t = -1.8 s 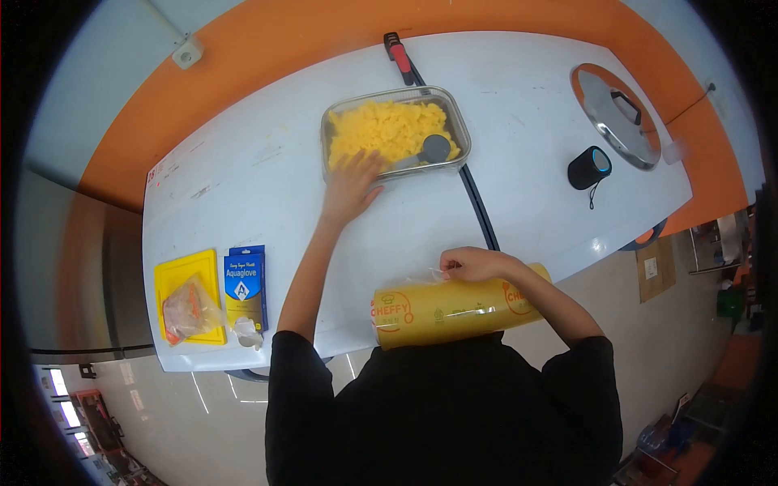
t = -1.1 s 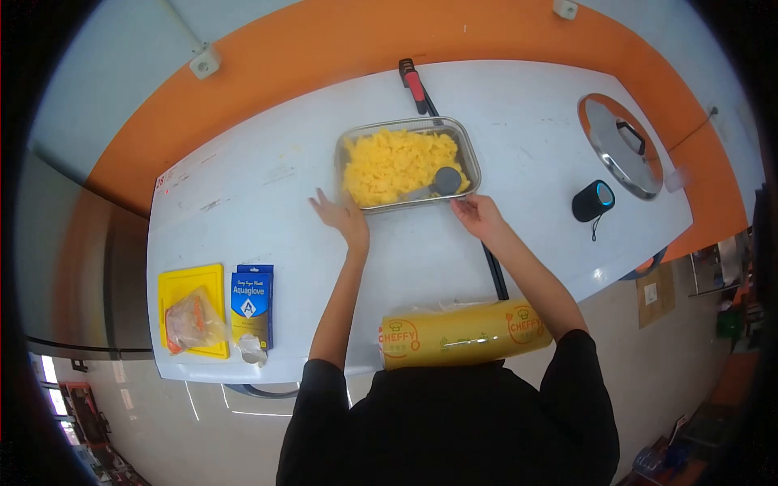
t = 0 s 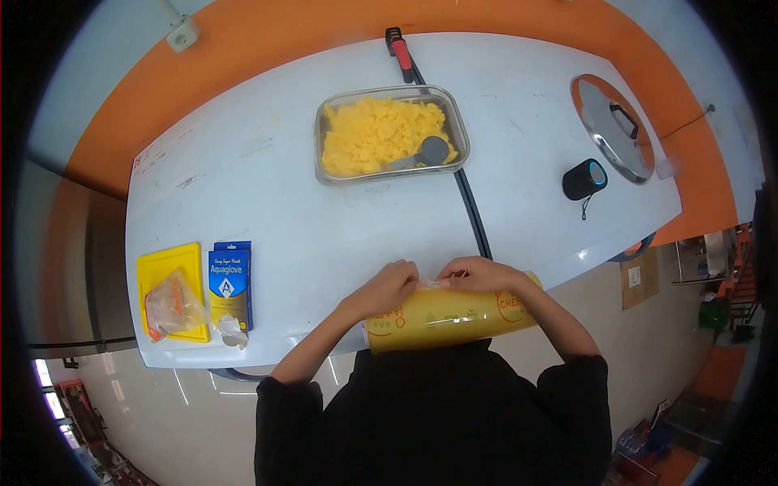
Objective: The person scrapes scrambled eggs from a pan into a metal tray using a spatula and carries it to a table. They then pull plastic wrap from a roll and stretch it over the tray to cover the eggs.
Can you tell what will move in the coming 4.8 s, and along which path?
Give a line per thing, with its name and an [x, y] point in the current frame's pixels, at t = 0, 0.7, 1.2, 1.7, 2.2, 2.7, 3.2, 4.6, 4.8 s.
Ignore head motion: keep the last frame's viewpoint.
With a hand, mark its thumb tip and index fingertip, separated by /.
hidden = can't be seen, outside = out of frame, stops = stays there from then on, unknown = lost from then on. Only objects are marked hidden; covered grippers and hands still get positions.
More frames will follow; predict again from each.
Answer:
yellow roll of plastic wrap: [452, 315] [454, 318] [453, 317] [436, 315] [432, 323] [427, 315] [430, 307] [371, 293] [366, 294]
left hand: [421, 283]/[415, 282] [427, 304]/[421, 301] [415, 256]/[413, 261] [407, 229]/[406, 234] [406, 222]/[404, 228] [373, 234]/[371, 232] [441, 340]/[464, 311] [356, 366]/[339, 364] [340, 357]/[330, 363]
right hand: [445, 283]/[443, 280] [483, 259]/[486, 262] [490, 256]/[493, 255] [468, 294]/[468, 294] [476, 265]/[467, 271] [463, 245]/[451, 251] [465, 238]/[451, 241] [474, 292]/[459, 277] [470, 293]/[456, 278]

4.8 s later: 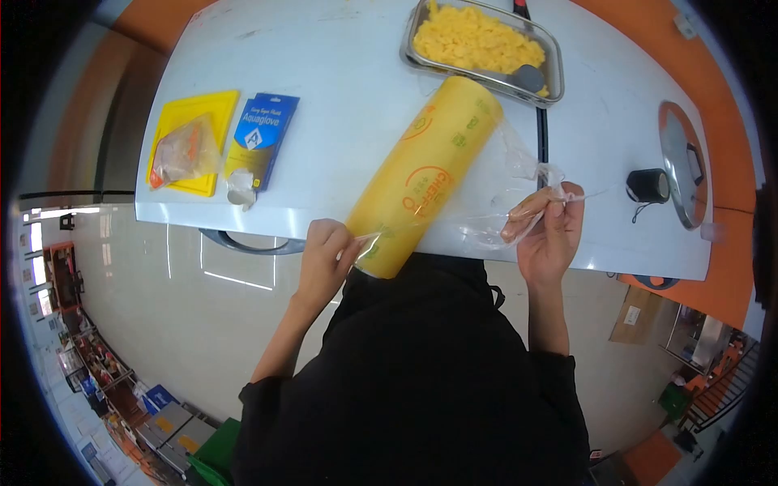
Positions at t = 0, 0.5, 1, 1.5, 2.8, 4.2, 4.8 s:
yellow roll of plastic wrap: [422, 176] [425, 182] [427, 185] [403, 160] outside [486, 68] [523, 14]
left hand: [362, 239]/[349, 242] [387, 277]/[369, 281] [376, 296]/[373, 292] [264, 242]/[277, 240] unknown
right hand: [563, 202]/[552, 181] [523, 146]/[519, 133] [487, 190]/[479, 174] [495, 166]/[476, 160] unknown

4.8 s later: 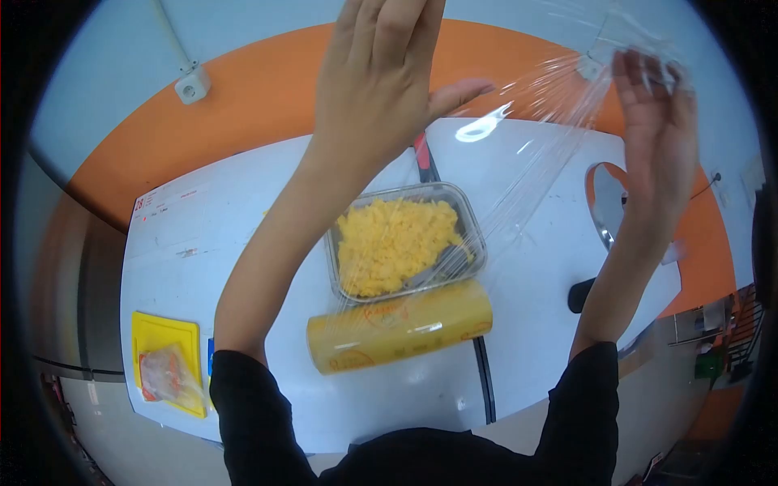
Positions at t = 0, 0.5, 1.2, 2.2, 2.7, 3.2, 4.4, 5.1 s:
yellow roll of plastic wrap: [400, 327] [406, 373] [369, 431] [390, 332] stops

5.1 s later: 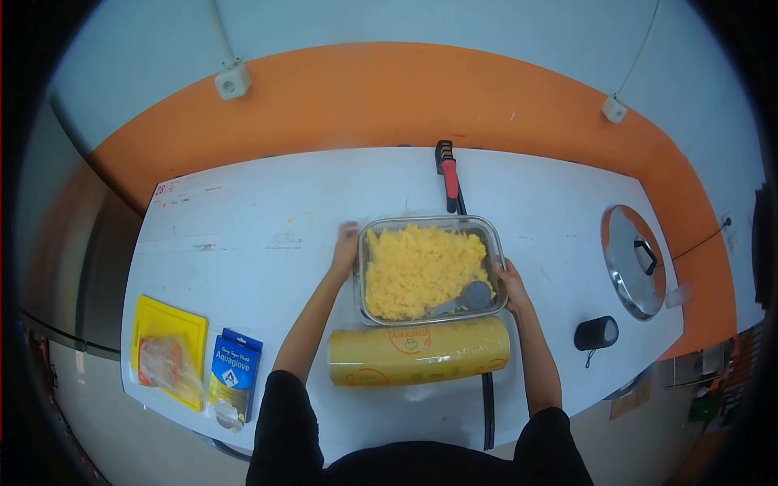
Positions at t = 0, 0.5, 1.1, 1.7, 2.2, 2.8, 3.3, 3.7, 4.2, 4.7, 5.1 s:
metal tray of scrambled eggs: [429, 270] [430, 266] [374, 324] [387, 417] [390, 427] [392, 403] stops
yellow roll of plastic wrap: [419, 352] [419, 352] [419, 352] [419, 352] [419, 352] [388, 332] [391, 321] [392, 315] [389, 335] [388, 390] [390, 473]
left hand: [359, 232]/[356, 232] [356, 250]/[349, 248] [264, 300]/[269, 269] [304, 413]/[295, 385] [314, 413]/[302, 392] [312, 302]/[319, 310] [312, 279]/[323, 290] [313, 271]/[327, 282] [311, 305]/[317, 307] [286, 373]/[287, 371] [294, 480]/[287, 466]
right hand: [497, 261]/[494, 257] [507, 247]/[502, 242] [482, 301]/[461, 305] [464, 415]/[467, 385] [465, 427]/[472, 403] [475, 322]/[469, 312] [456, 385]/[462, 358] [459, 398]/[464, 380] [473, 330]/[469, 327] [507, 384]/[494, 376] [501, 455]/[493, 447]

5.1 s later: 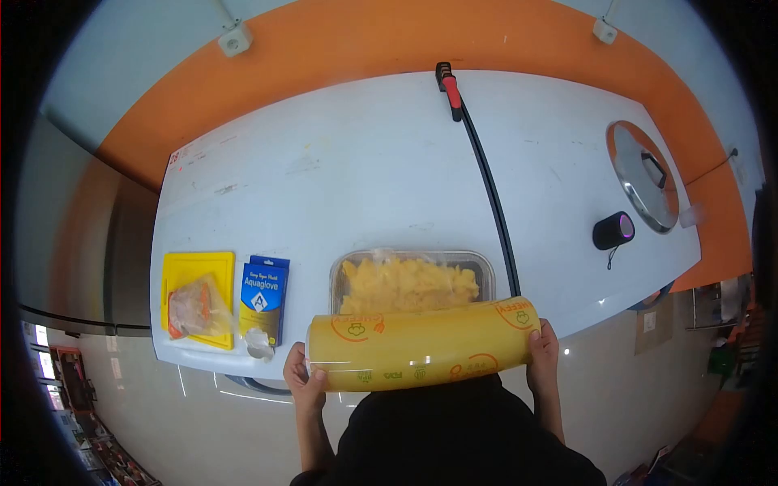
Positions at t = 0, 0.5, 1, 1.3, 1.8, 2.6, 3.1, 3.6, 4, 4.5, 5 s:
metal tray of scrambled eggs: [412, 294] [412, 294] [412, 294] [418, 320] [395, 283] [397, 258] [402, 259] [405, 257] [402, 240] [401, 233] [407, 232]
yellow roll of plastic wrap: [422, 346] [436, 436] [433, 465] [443, 462] [443, 434] [428, 363] [399, 356] [399, 356] [399, 356] [399, 356] [417, 342]
left hand: [321, 368]/[314, 359] [332, 425]/[334, 416] [361, 343]/[350, 327] [477, 314]/[463, 299] [435, 252]/[423, 242] [406, 221]/[400, 205] [348, 329]/[335, 307] [351, 314]/[334, 301] [349, 306]/[334, 286] [342, 293]/[335, 276] [337, 250]/[326, 265]
right hand: [536, 329]/[526, 324] [521, 389]/[520, 381] [515, 407]/[522, 397] [517, 406]/[524, 394] [508, 383]/[512, 375] [501, 318]/[507, 314] [463, 311]/[479, 298] [461, 316]/[476, 307] [474, 284]/[490, 277] [395, 307]/[389, 288] [342, 330]/[356, 313]

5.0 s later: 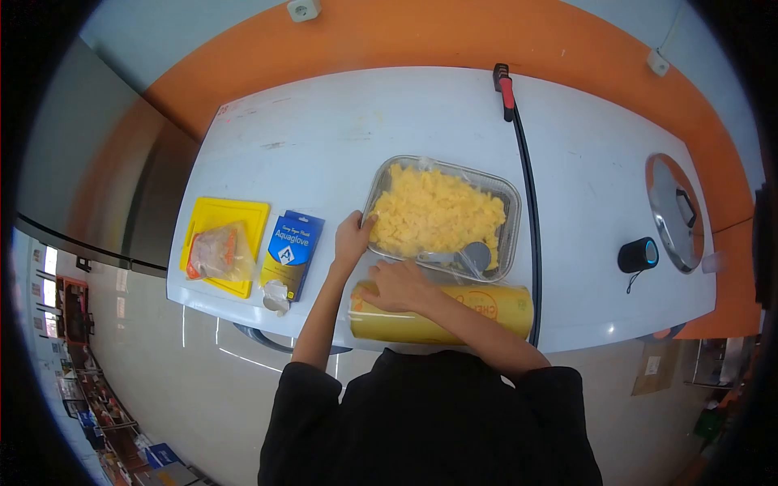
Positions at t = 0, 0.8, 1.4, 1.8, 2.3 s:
metal tray of scrambled eggs: [442, 219] [445, 230] [432, 193] [430, 192] [428, 183]
yellow roll of plastic wrap: [441, 313] [473, 330] [485, 347] [486, 330] [481, 340]
left hand: [376, 216]/[362, 229] [433, 292]/[458, 275] [355, 201]/[369, 180] [446, 262]/[457, 239] [437, 251]/[449, 230]
right hand: [367, 291]/[384, 279] [431, 323]/[438, 310] [462, 344]/[469, 322] [495, 282]/[493, 280] [536, 328]/[533, 327]

